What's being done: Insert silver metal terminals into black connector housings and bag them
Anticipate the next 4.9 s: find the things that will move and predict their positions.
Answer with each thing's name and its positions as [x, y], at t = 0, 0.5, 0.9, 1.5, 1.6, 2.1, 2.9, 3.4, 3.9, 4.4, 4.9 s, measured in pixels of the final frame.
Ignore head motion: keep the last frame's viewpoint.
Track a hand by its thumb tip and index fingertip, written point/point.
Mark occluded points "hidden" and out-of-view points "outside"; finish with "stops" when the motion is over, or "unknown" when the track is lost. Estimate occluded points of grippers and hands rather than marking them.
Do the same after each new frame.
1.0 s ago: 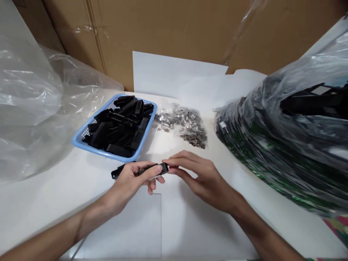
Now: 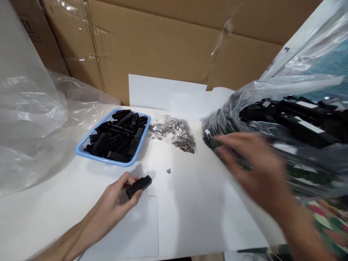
black connector housing: [139, 186] [159, 172] [155, 167] [156, 172] [156, 174] [152, 179] [159, 178] [162, 173] [162, 176] stops
small silver metal terminal: [169, 171] [169, 171] [169, 171] [169, 171] [169, 171] [170, 170] [171, 169] [176, 167] [172, 166] stops
small white label: hidden hidden [165, 197] [169, 179] [171, 171] [158, 179] [157, 178] hidden hidden hidden hidden
left hand: [141, 187]/[135, 187] [165, 167]/[165, 168] [160, 165]/[153, 168] [162, 175]/[159, 169] [163, 179]/[161, 172] [165, 181]/[164, 176] [164, 183]/[168, 174] [161, 179]/[162, 167] [161, 183]/[165, 173] stops
right hand: [203, 163]/[191, 153] [172, 172]/[168, 174] [160, 192]/[159, 187] [169, 181]/[168, 182] [171, 176]/[171, 174] [164, 179]/[154, 174] [175, 170]/[169, 169] [178, 168]/[179, 167] [174, 168]/[174, 167] [176, 168]/[173, 164] [176, 168]/[175, 164]

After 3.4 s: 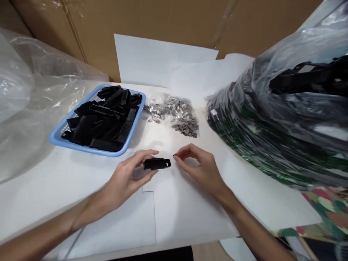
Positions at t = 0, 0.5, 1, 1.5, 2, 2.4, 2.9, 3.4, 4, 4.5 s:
black connector housing: [157, 164] [157, 166] [156, 166] [157, 168] [155, 167] [156, 167] [156, 174] [157, 177] [147, 170] [143, 168]
small silver metal terminal: [174, 155] [169, 155] [170, 152] [170, 154] [164, 157] [167, 160] hidden hidden hidden hidden
left hand: [156, 170]/[158, 157] [156, 174]/[160, 164] [155, 174]/[157, 165] [157, 175]/[158, 166] [155, 173]/[158, 165] [155, 176]/[162, 162] [157, 177]/[169, 165] [160, 182]/[169, 172] [155, 170]/[159, 167] [151, 169]/[156, 161]
right hand: [176, 156]/[177, 155] [171, 158]/[172, 157] [174, 158]/[171, 154] [174, 158]/[172, 154] [172, 159]/[166, 157] [168, 169]/[167, 154] [168, 173]/[165, 151] [169, 176]/[174, 139] [165, 175]/[156, 163] [163, 173]/[159, 157]

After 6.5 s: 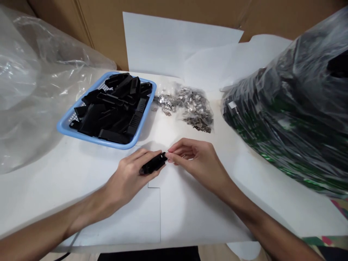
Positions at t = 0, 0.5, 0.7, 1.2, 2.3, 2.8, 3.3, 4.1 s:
black connector housing: [153, 164] [154, 164] [154, 163] [155, 163] [157, 168] [160, 170] [155, 162] [155, 166]
left hand: [160, 167]/[164, 154] [159, 165]/[163, 152] [160, 165]/[163, 153] [161, 165]/[163, 154] [156, 168]/[166, 156] [152, 171]/[170, 158] [161, 166]/[167, 155] [160, 172]/[172, 162]
right hand: [166, 154]/[168, 155] [167, 151]/[163, 156] [168, 152]/[163, 144] [169, 154]/[166, 155] [165, 159]/[166, 164] [167, 161]/[171, 163] [167, 163]/[162, 156] [169, 166]/[164, 162]

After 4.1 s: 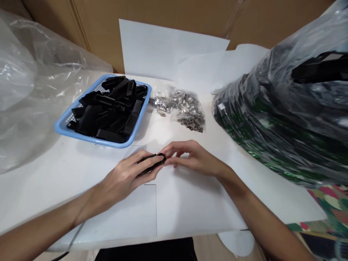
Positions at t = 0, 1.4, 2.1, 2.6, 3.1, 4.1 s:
black connector housing: [151, 163] [145, 153] [145, 158] hidden hidden hidden
black connector housing: hidden hidden hidden hidden [126, 84] [154, 157]
left hand: [156, 169]/[166, 158] [155, 147]/[159, 152] [155, 148]/[160, 161] [139, 83]/[127, 76] [120, 81]/[127, 78] [158, 123]/[155, 114]
right hand: [164, 162]/[159, 159] [161, 155]/[151, 142] [169, 161]/[150, 159] unknown

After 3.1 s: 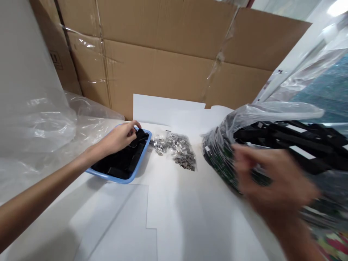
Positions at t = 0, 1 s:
black connector housing: [139, 133] [156, 194]
left hand: [136, 134]/[141, 131] [161, 161]/[158, 153]
right hand: [235, 158]/[232, 145] [165, 161]/[160, 161]

